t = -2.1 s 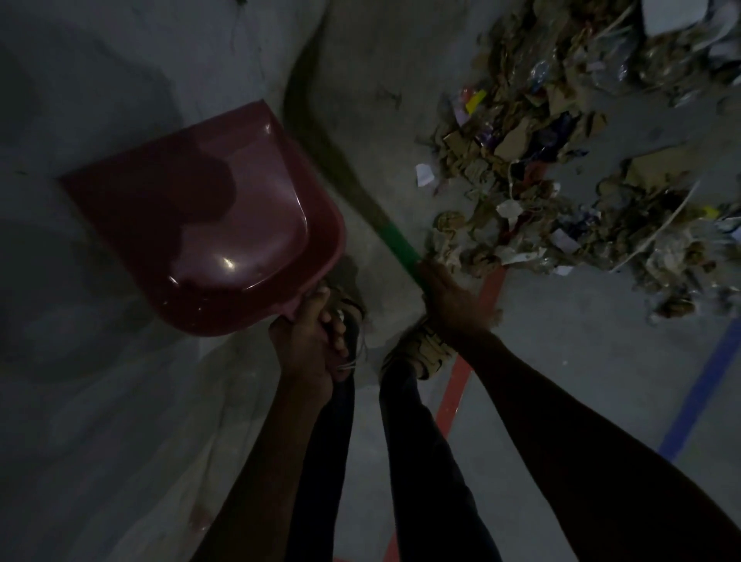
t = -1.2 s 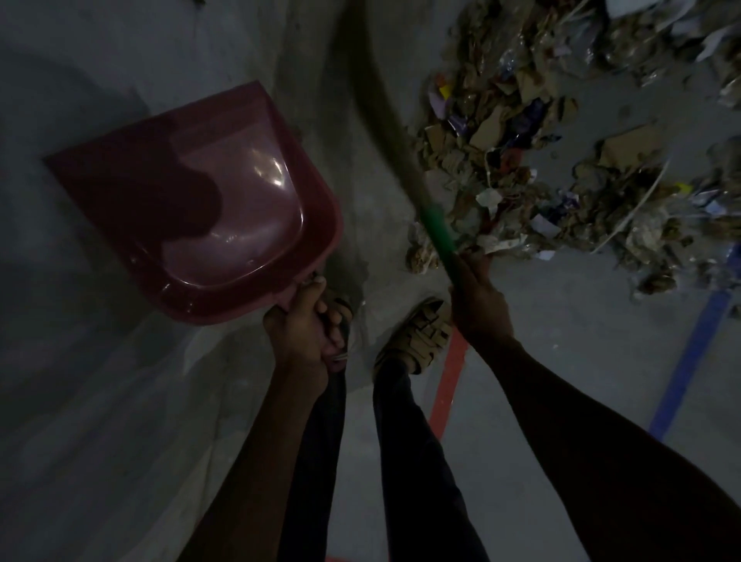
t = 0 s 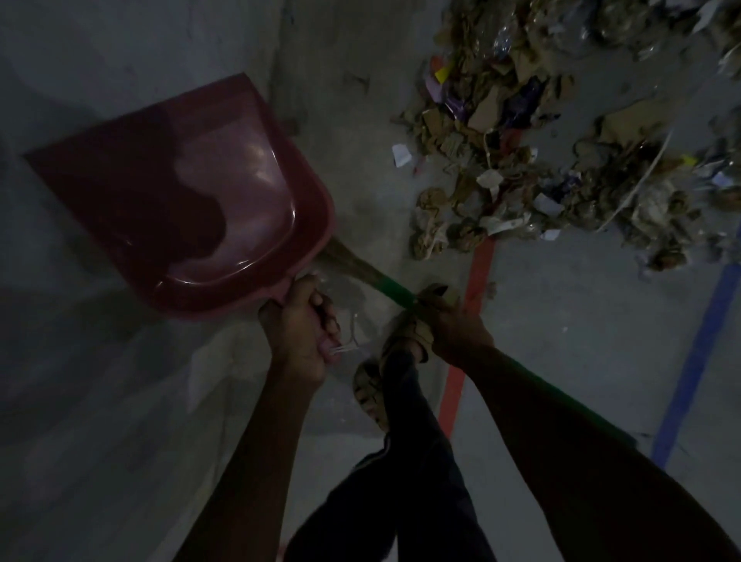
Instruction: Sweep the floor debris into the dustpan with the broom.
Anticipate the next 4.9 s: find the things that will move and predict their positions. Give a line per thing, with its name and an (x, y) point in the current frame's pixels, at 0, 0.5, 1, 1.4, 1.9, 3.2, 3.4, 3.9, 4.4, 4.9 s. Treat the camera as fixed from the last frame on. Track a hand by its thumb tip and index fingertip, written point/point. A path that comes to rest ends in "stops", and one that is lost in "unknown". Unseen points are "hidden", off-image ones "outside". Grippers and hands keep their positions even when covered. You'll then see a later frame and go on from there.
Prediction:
red plastic dustpan: (197, 199) (215, 204) (249, 98) (266, 32) outside outside outside outside outside (380, 5)
grass broom with green handle: (382, 283) (485, 213) (425, 207) (539, 114) (486, 6) outside outside (639, 65) (661, 80) (496, 181)
pile of cardboard, paper and plastic scraps: (556, 127) (556, 127) (556, 127) (556, 127) (556, 127) outside outside outside outside (713, 100)
left hand: (318, 277)/(315, 302) (334, 282)/(330, 310) (363, 206)/(357, 231) (381, 158)/(376, 182) (383, 41)/(375, 57) outside outside (442, 1)/(432, 5) (490, 80)/(484, 87) (432, 165)/(424, 178)
right hand: (437, 332)/(415, 301) (501, 302)/(501, 256) (461, 267)/(448, 230) (530, 212)/(544, 166) (483, 106)/(496, 59) (509, 61)/(542, 19) (497, 87)/(512, 44) (592, 145)/(619, 118) (600, 199)/(633, 150) (497, 266)/(505, 227)

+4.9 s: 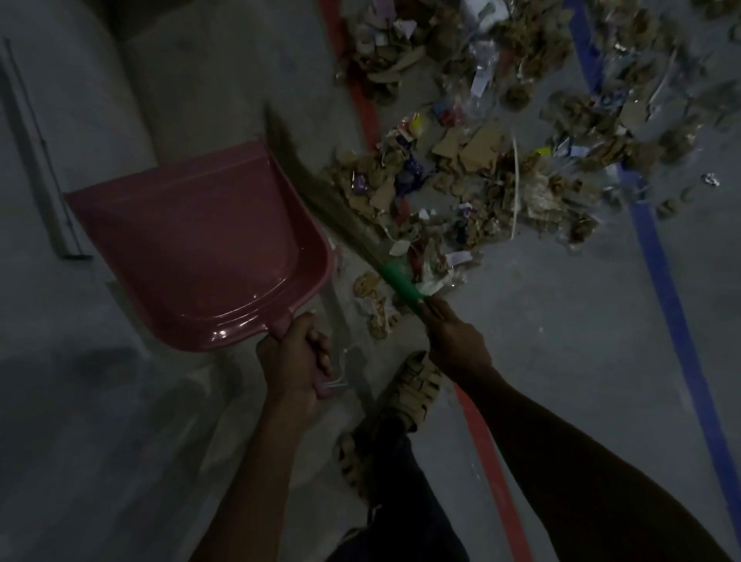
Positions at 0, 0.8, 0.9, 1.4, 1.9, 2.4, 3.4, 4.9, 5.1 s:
red plastic dustpan: (208, 247) (186, 341) (198, 354) (303, 421) (340, 439) (379, 462) (609, 506) (669, 393) (669, 408)
grass broom with green handle: (390, 271) (405, 305) (403, 335) (528, 258) (481, 362) (538, 236) (635, 254) (661, 173) (651, 234)
pile of cardboard, paper and plastic scraps: (492, 127) (492, 127) (492, 127) (575, 160) (595, 177) (618, 177) outside (723, 34) (706, 45)
left hand: (317, 316)/(312, 336) (324, 390)/(320, 423) (336, 402)/(329, 433) (421, 434)/(433, 467) (455, 426)/(472, 458) (487, 431)/(505, 457) (697, 444)/(737, 474) outside outside
right hand: (430, 338)/(419, 302) (464, 378)/(442, 333) (468, 397)/(442, 354) (571, 339)/(555, 296) (563, 389)/(523, 365) (587, 298)/(577, 262) (718, 297)/(684, 269) (736, 219)/(711, 190) outside/(705, 243)

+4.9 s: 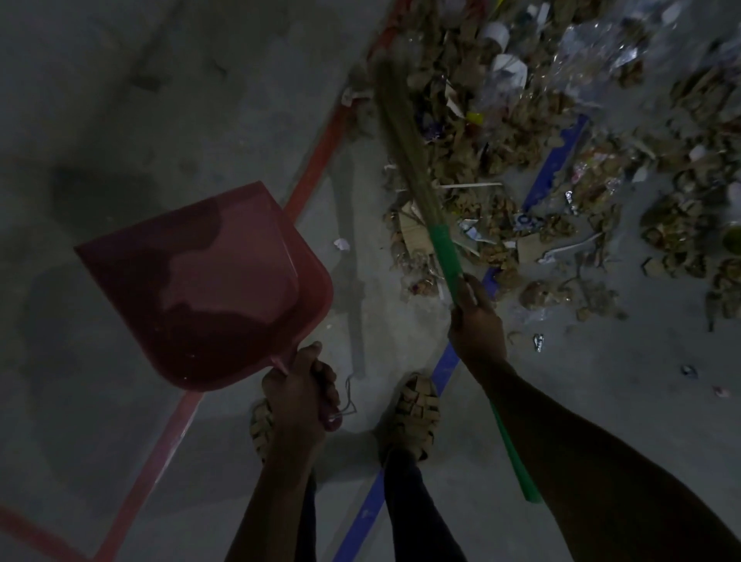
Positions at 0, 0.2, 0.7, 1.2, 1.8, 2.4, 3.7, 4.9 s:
red plastic dustpan: (214, 287) (203, 295) (214, 291) (236, 223) (226, 110) (261, 61) (390, 68) (249, 142)
grass broom with green handle: (439, 232) (402, 274) (469, 245) (421, 208) (392, 120) (492, 113) (415, 228) (322, 347)
pile of cardboard, paper and plastic scraps: (527, 151) (518, 154) (533, 151) (524, 142) (524, 142) (536, 154) (521, 162) (438, 131)
white square container: (508, 73) (508, 73) (508, 73) (508, 73) (508, 73) (531, 74) (526, 84) (526, 84)
left hand: (322, 346)/(317, 371) (312, 352)/(310, 376) (323, 348)/(319, 371) (340, 292)/(340, 314) (313, 193)/(308, 205) (329, 165)/(321, 170) (350, 177)/(325, 181) (209, 225)/(178, 218)
right hand: (455, 310)/(460, 277) (434, 346)/(427, 313) (489, 327)/(486, 290) (462, 290)/(449, 251) (409, 170)/(410, 154) (470, 172)/(489, 157) (394, 298)/(421, 271) (244, 351)/(271, 364)

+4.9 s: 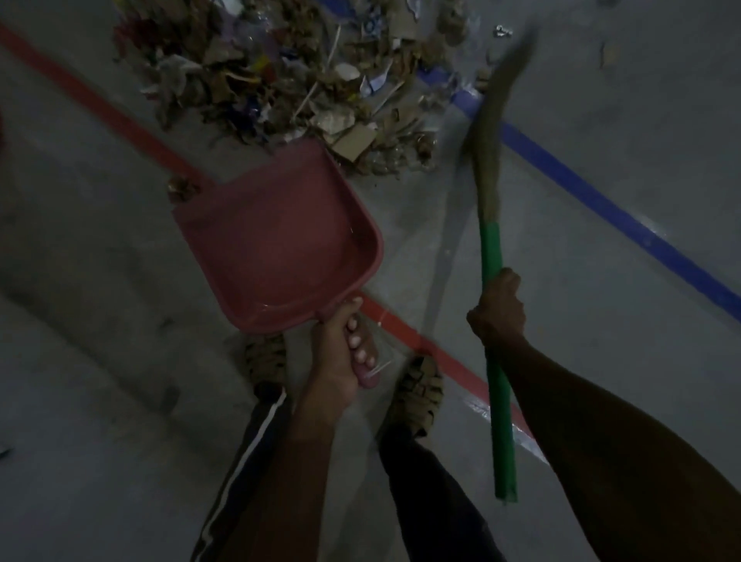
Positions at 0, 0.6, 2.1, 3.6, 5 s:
red plastic dustpan: (281, 238) (219, 218) (231, 160) outside outside
grass broom with green handle: (490, 229) (434, 219) (456, 105) (535, 57) (469, 28)
pile of cardboard, paper and plastic scraps: (289, 75) (289, 75) (289, 75) outside outside
left hand: (359, 302)/(351, 326) (293, 300)/(276, 320) (292, 266)/(268, 281) (466, 90)/(459, 90) (330, 63)/(318, 64)
right hand: (479, 312)/(498, 286) (413, 302)/(436, 273) (441, 212)/(466, 172) (558, 139)/(558, 95) (468, 124)/(481, 77)

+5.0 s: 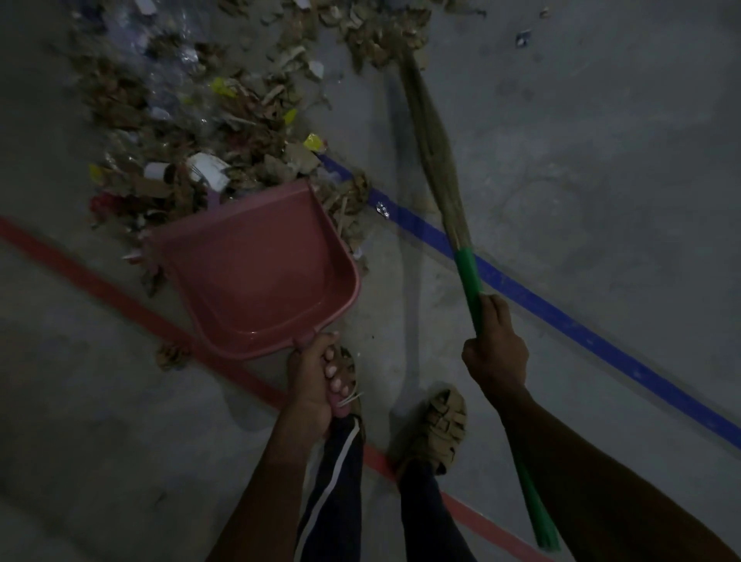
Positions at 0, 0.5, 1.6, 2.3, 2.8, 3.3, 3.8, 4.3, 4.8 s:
red plastic dustpan: (257, 270) (282, 266) (415, 55) outside outside outside outside (400, 28) (363, 86)
grass broom with green handle: (464, 254) (425, 279) (554, 125) (576, 50) outside outside outside outside (463, 45)
pile of cardboard, paper and plastic scraps: (208, 139) (217, 141) outside outside outside outside outside outside outside
large clear plastic bag: hidden hidden outside outside outside outside (301, 1) stops
left hand: (338, 337)/(329, 356) (359, 335)/(350, 354) (494, 126)/(499, 132) (543, 68)/(545, 69) (463, 1)/outside outside (473, 19)/outside (493, 43)/(507, 33) (467, 96)/(474, 99)
right hand: (472, 348)/(480, 302) (456, 368)/(454, 322) (602, 211)/(594, 169) (603, 122)/(599, 89) (598, 77)/(601, 37) (530, 5)/outside outside outside (549, 69)/(514, 59)

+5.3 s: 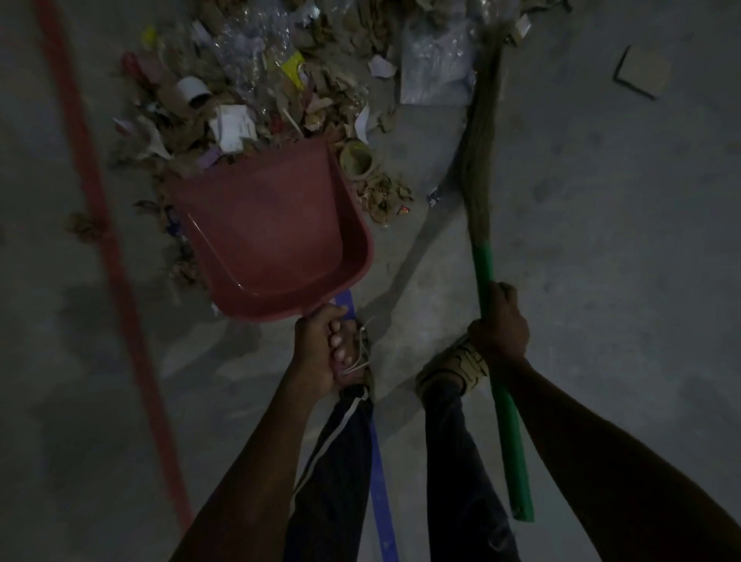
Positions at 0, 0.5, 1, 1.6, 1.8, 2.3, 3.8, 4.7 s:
red plastic dustpan: (273, 229) (273, 266) (386, 226) (498, 55) (479, 18) outside outside outside
grass broom with green handle: (482, 249) (411, 264) (554, 198) (679, 62) (623, 36) (551, 52) outside outside
pile of cardboard, paper and plastic scraps: (266, 99) (270, 101) (275, 91) (275, 91) outside outside outside outside
large clear plastic bag: (440, 60) (440, 60) (440, 60) (440, 60) (460, 55) hidden hidden hidden
flat square cardboard piece: (643, 71) (643, 71) (643, 71) (643, 71) (643, 71) (643, 71) (610, 79) hidden
left hand: (346, 314)/(332, 330) (356, 330)/(351, 349) (453, 302)/(449, 317) (545, 156)/(548, 161) (528, 116)/(535, 113) (549, 46)/(552, 42) (706, 90)/(714, 90) (726, 102)/outside
right hand: (478, 329)/(487, 291) (448, 342)/(441, 302) (565, 303)/(575, 255) (659, 157)/(676, 118) (619, 112)/(628, 79) (609, 121)/(585, 90) outside outside

